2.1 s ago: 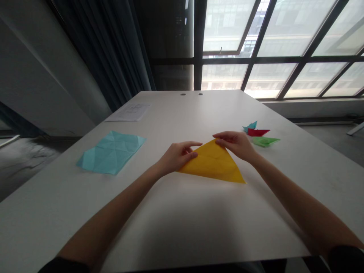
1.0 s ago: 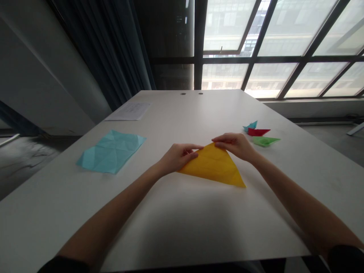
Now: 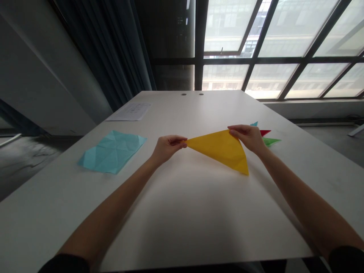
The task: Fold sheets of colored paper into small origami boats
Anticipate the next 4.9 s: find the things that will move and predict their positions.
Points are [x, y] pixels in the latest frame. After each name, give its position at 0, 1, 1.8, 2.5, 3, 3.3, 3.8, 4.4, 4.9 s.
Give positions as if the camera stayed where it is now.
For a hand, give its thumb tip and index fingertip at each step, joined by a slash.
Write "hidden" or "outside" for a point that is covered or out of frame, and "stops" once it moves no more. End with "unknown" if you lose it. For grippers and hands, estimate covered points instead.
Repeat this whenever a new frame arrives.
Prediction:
yellow paper sheet: [223, 149] [223, 150] [217, 164] stops
left hand: [187, 145]/[187, 140] [186, 143]/[186, 140] [186, 152]/[188, 152] [199, 172]/[193, 157] [201, 179]/[202, 166] [199, 188]/[202, 165] [199, 184]/[200, 161] [199, 181]/[200, 162] [208, 174]/[210, 160]
right hand: [230, 132]/[228, 129] [231, 133]/[227, 130] [220, 149]/[215, 149] [221, 149]/[217, 149] [221, 149]/[217, 149] [221, 149]/[217, 149] [222, 149]/[218, 149] [221, 149]/[217, 149] [223, 144]/[220, 143]

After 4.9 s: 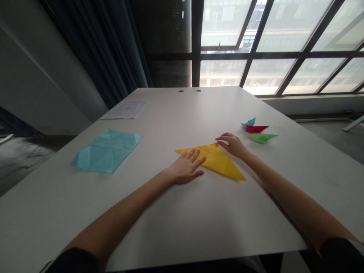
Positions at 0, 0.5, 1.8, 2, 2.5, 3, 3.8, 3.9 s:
yellow paper sheet: [214, 159] [202, 149] [202, 153] [202, 152] [205, 152] [203, 150] [199, 152] [198, 155]
left hand: [203, 173]/[206, 158] [196, 166]/[197, 151] [182, 162]/[179, 155] [190, 154]/[189, 151] [202, 155]/[201, 144] [194, 155]/[192, 142] [184, 137]/[193, 146] [191, 152]/[194, 153]
right hand: [218, 141]/[215, 140] [201, 166]/[197, 153] [227, 173]/[220, 159] [223, 161]/[219, 157] [210, 157]/[208, 146] [211, 156]/[214, 139] [212, 160]/[205, 159] [209, 169]/[202, 167]

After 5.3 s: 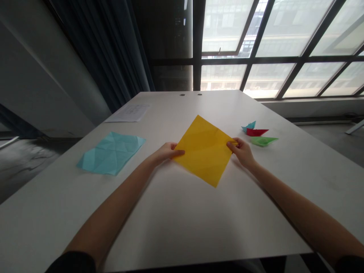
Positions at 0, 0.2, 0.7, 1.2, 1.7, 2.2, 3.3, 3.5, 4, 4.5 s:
yellow paper sheet: [205, 150] [205, 147] [205, 150] [205, 153] [203, 156] [201, 150] [202, 167] [203, 169] [204, 179] [204, 178]
left hand: [185, 152]/[186, 150] [183, 149]/[182, 148] [178, 145]/[181, 142] [181, 148]/[183, 148] [186, 159]/[187, 159] [186, 148]/[187, 147] [191, 158]/[192, 156] [192, 157]/[193, 157] [196, 163]/[196, 165] [198, 163]/[197, 164]
right hand: [228, 143]/[228, 143] [229, 143]/[230, 142] [229, 145]/[227, 143] [228, 146]/[227, 143] [226, 146]/[225, 137] [222, 150]/[221, 150] [219, 153]/[216, 149] [217, 157]/[215, 155] [213, 160]/[212, 162] [211, 162]/[210, 164]

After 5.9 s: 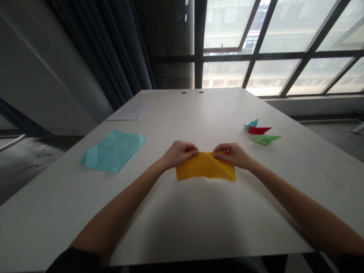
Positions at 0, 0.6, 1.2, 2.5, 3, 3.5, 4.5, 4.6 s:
yellow paper sheet: [205, 166] [204, 150] [202, 151] [185, 148] [185, 147] [192, 156] [206, 152] [204, 152]
left hand: [199, 152]/[200, 155] [185, 134]/[178, 126] [192, 147]/[195, 144] [173, 145]/[185, 144] unknown
right hand: [215, 155]/[214, 156] [214, 145]/[214, 146] [215, 143]/[216, 143] [212, 151]/[206, 147] [212, 147]/[206, 143] [210, 152]/[206, 148] [214, 146]/[211, 143] [215, 145]/[212, 142]

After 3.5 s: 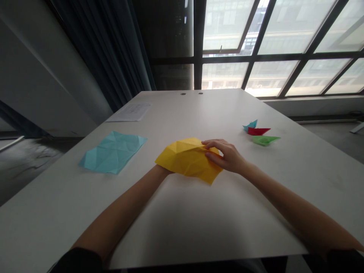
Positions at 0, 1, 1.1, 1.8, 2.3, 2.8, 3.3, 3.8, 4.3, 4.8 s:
yellow paper sheet: [191, 159] [205, 155] [203, 154] [198, 153] [202, 159] [202, 161] [199, 158] [199, 160] [198, 162] [196, 158]
right hand: [208, 154]/[205, 151] [213, 148]/[210, 145] [213, 148]/[210, 145] [213, 149]/[210, 147] [211, 152]/[207, 149] [209, 154]/[205, 152] [211, 152]/[207, 149] [207, 157]/[203, 154] [209, 156]/[204, 153] [211, 153]/[207, 152]

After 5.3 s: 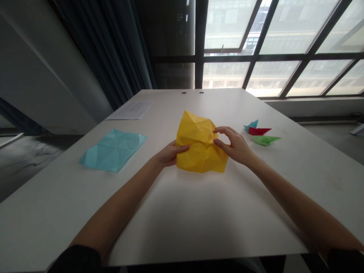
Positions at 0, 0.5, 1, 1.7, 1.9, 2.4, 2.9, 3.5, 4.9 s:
yellow paper sheet: [201, 144] [199, 141] [201, 135] [210, 151] [205, 156] [207, 151] [204, 145] [204, 151] [210, 146]
left hand: [191, 146]/[198, 140] [185, 142]/[193, 136] [184, 134]/[182, 123] [196, 145]/[197, 141] [198, 146]/[198, 138] [197, 144]/[198, 143] [196, 144]/[198, 143] [199, 149]/[202, 146] [191, 133]/[191, 139]
right hand: [216, 142]/[215, 133] [221, 134]/[219, 130] [220, 136]/[217, 130] [218, 137]/[218, 135] [218, 137]/[217, 135] [217, 139]/[216, 137] [214, 142]/[214, 138] [210, 147]/[209, 147] [219, 137]/[219, 137]

